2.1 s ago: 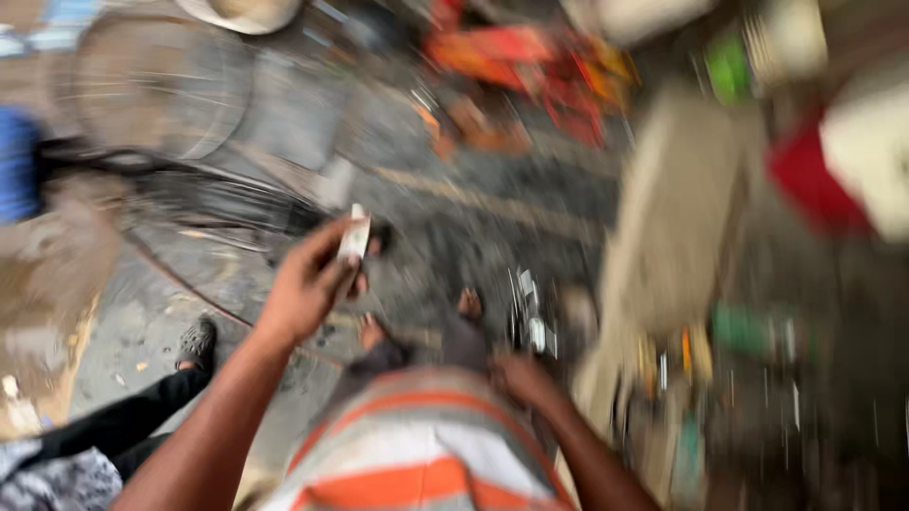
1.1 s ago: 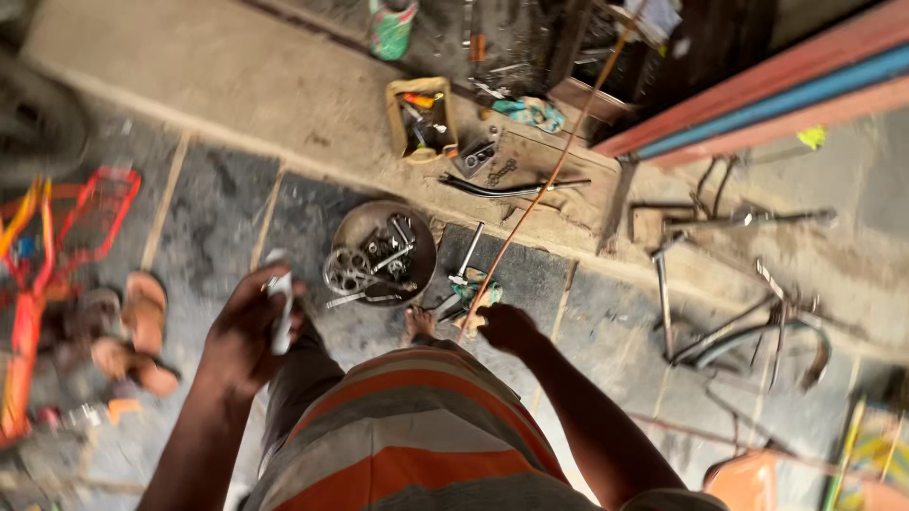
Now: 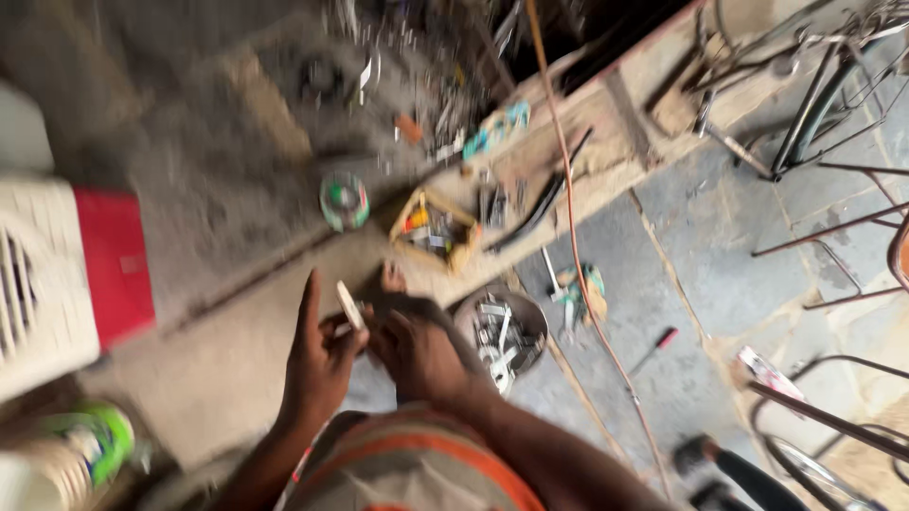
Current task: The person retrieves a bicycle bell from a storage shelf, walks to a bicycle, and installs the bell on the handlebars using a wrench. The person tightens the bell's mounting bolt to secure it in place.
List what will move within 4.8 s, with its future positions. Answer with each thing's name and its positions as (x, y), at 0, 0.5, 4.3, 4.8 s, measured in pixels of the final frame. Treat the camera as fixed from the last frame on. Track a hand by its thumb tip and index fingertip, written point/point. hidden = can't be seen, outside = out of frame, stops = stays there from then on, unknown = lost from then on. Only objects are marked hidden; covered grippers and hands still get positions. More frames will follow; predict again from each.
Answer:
red and white bicycle reflector: (349, 307) (373, 183) (304, 136) (303, 133)
left hand: (362, 331)/(322, 277) (369, 201)/(378, 182) (323, 148)/(319, 156) (322, 145)/(319, 153)
right hand: (371, 339)/(374, 332) (377, 200)/(374, 216) unknown

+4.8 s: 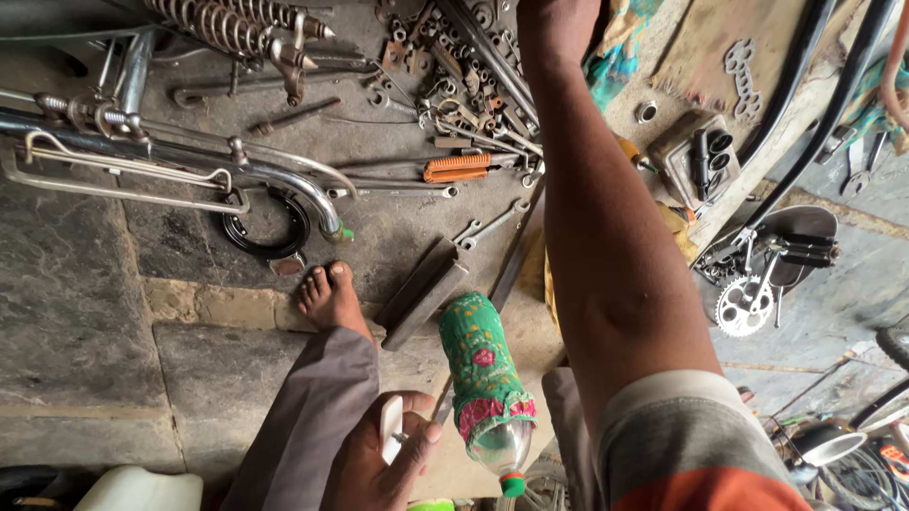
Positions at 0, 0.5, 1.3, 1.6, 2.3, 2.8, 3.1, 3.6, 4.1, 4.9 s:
red and white bicycle reflector: (391, 427) (381, 426) (405, 466) (399, 466) (388, 444) (433, 463) (635, 474) outside outside outside
small silver wrench: (467, 231) (467, 231) (467, 231) (467, 231) (576, 396) outside outside outside outside hidden
dark rectangular metal bar: (423, 294) (423, 294) (423, 294) (394, 298) (380, 291) (380, 291) hidden hidden hidden hidden
left hand: (436, 433)/(429, 411) (423, 427)/(418, 408) (424, 473)/(437, 439) (426, 469)/(425, 448) (417, 416)/(415, 421) (469, 451)/(456, 452) (665, 467)/(639, 466) outside outside outside

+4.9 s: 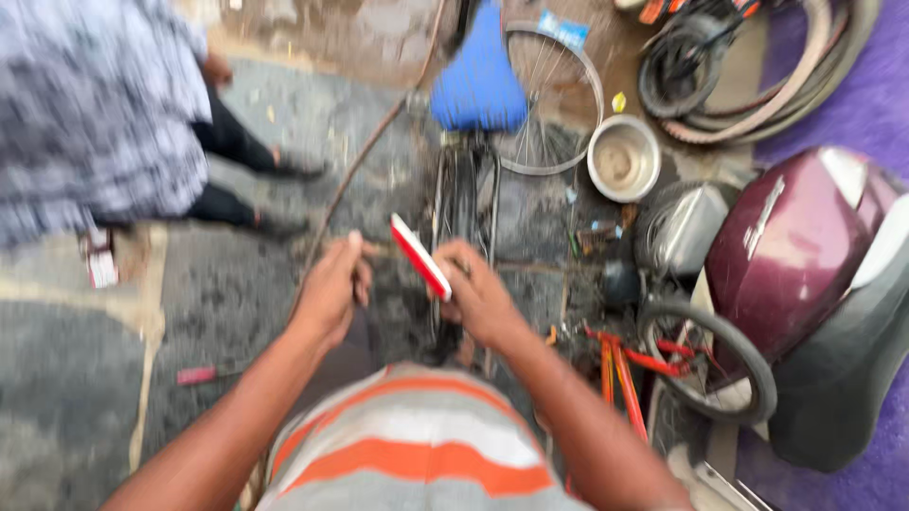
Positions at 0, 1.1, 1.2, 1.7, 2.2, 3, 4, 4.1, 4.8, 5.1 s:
red and white bicycle reflector: (420, 257) (384, 15) outside outside outside outside outside outside outside outside
small silver wrench: hidden (413, 54) (417, 32) outside outside outside hidden hidden outside outside
left hand: (355, 236)/(374, 250) (395, 11)/(384, 8) outside outside outside outside outside outside outside outside
right hand: (443, 268)/(436, 271) (398, 37)/(390, 30) (403, 8)/(392, 16) outside outside outside outside outside outside outside

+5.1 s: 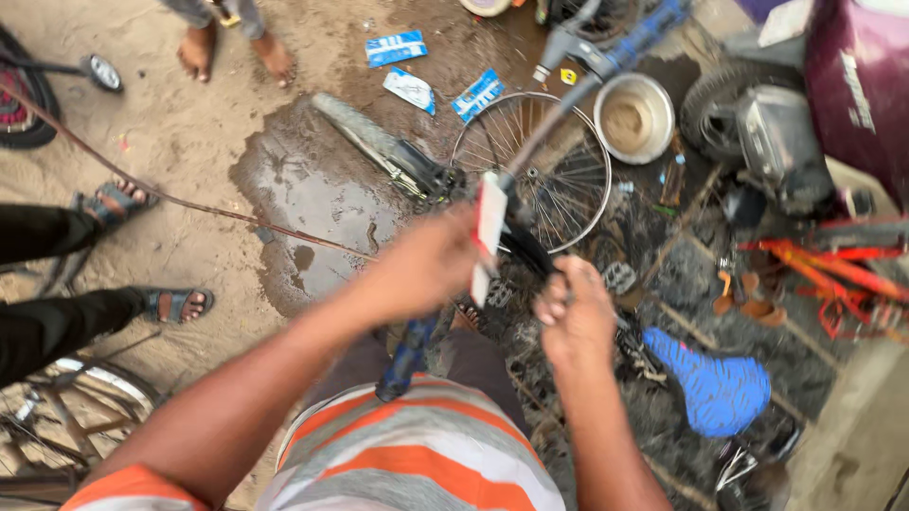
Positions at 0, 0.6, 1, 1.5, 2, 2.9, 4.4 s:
red and white bicycle reflector: (486, 238) (475, 184) (474, 191) (471, 189) (463, 186) hidden (437, 170)
small silver wrench: (547, 308) (529, 319) (524, 316) (514, 282) (490, 287) hidden hidden
left hand: (472, 258)/(472, 237) (481, 192)/(477, 182) (483, 200)/(467, 193) (477, 201)/(469, 196) (474, 200)/(477, 194) (433, 196)/(446, 178) (416, 200)/(430, 181)
right hand: (572, 262)/(563, 265) (508, 311)/(503, 318) (500, 306)/(497, 314) (496, 276)/(492, 281) (475, 280)/(468, 281) (443, 190)/(449, 185) (432, 182)/(438, 177)

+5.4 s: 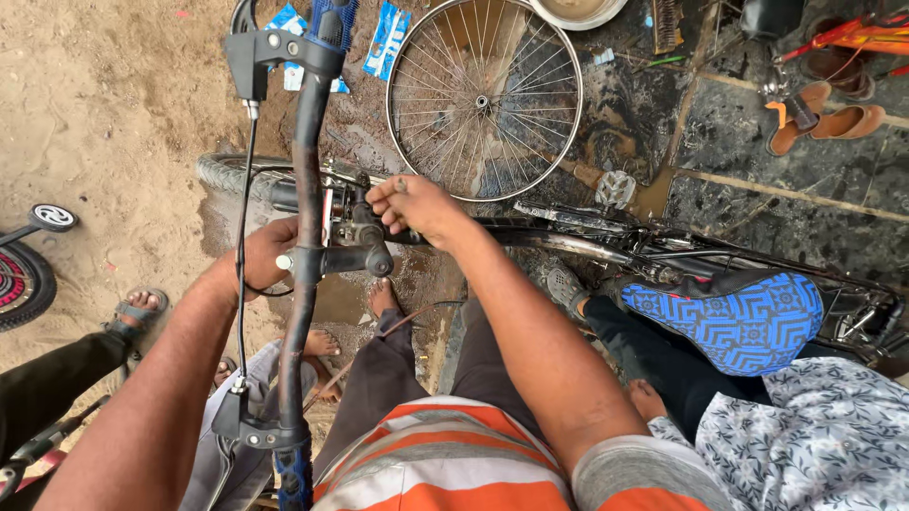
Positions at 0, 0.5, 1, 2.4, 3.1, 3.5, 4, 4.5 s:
small silver wrench: (399, 187) (435, 210) (475, 235) (530, 261) (391, 212) (389, 212) (383, 217) (423, 234)
left hand: (318, 241)/(326, 238) (326, 244)/(335, 231) (222, 241)/(240, 222) (497, 321)/(504, 293) (152, 340)/(170, 321) (325, 243)/(328, 222) (346, 257)/(343, 236) (345, 256)/(343, 237)
right hand: (382, 202)/(368, 200) (372, 200)/(363, 200) (458, 204)/(445, 208) (498, 276)/(495, 271) (369, 225)/(367, 221) (364, 226)/(364, 225) (365, 231)/(368, 231) (386, 220)/(377, 223)

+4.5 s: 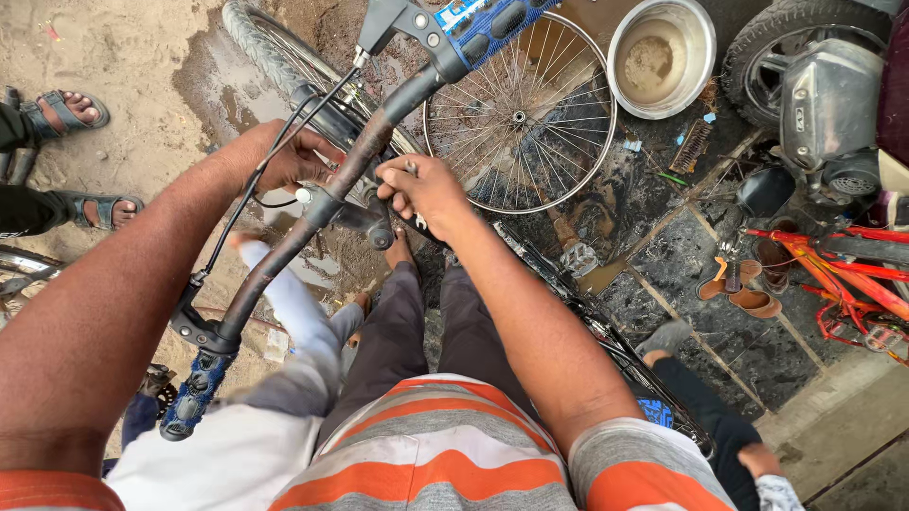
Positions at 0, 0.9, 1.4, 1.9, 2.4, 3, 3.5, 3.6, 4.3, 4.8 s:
small silver wrench: (415, 203) (393, 165) (392, 166) (388, 169) (381, 178) hidden hidden hidden hidden hidden
right hand: (390, 173)/(380, 169) (368, 175)/(371, 173) (362, 176)/(375, 176) (365, 174)/(374, 175) (369, 178)/(370, 168) (373, 165)/(389, 151) (364, 172)/(369, 161) (365, 176)/(374, 164) (353, 167)/(355, 161) (359, 174)/(368, 164)

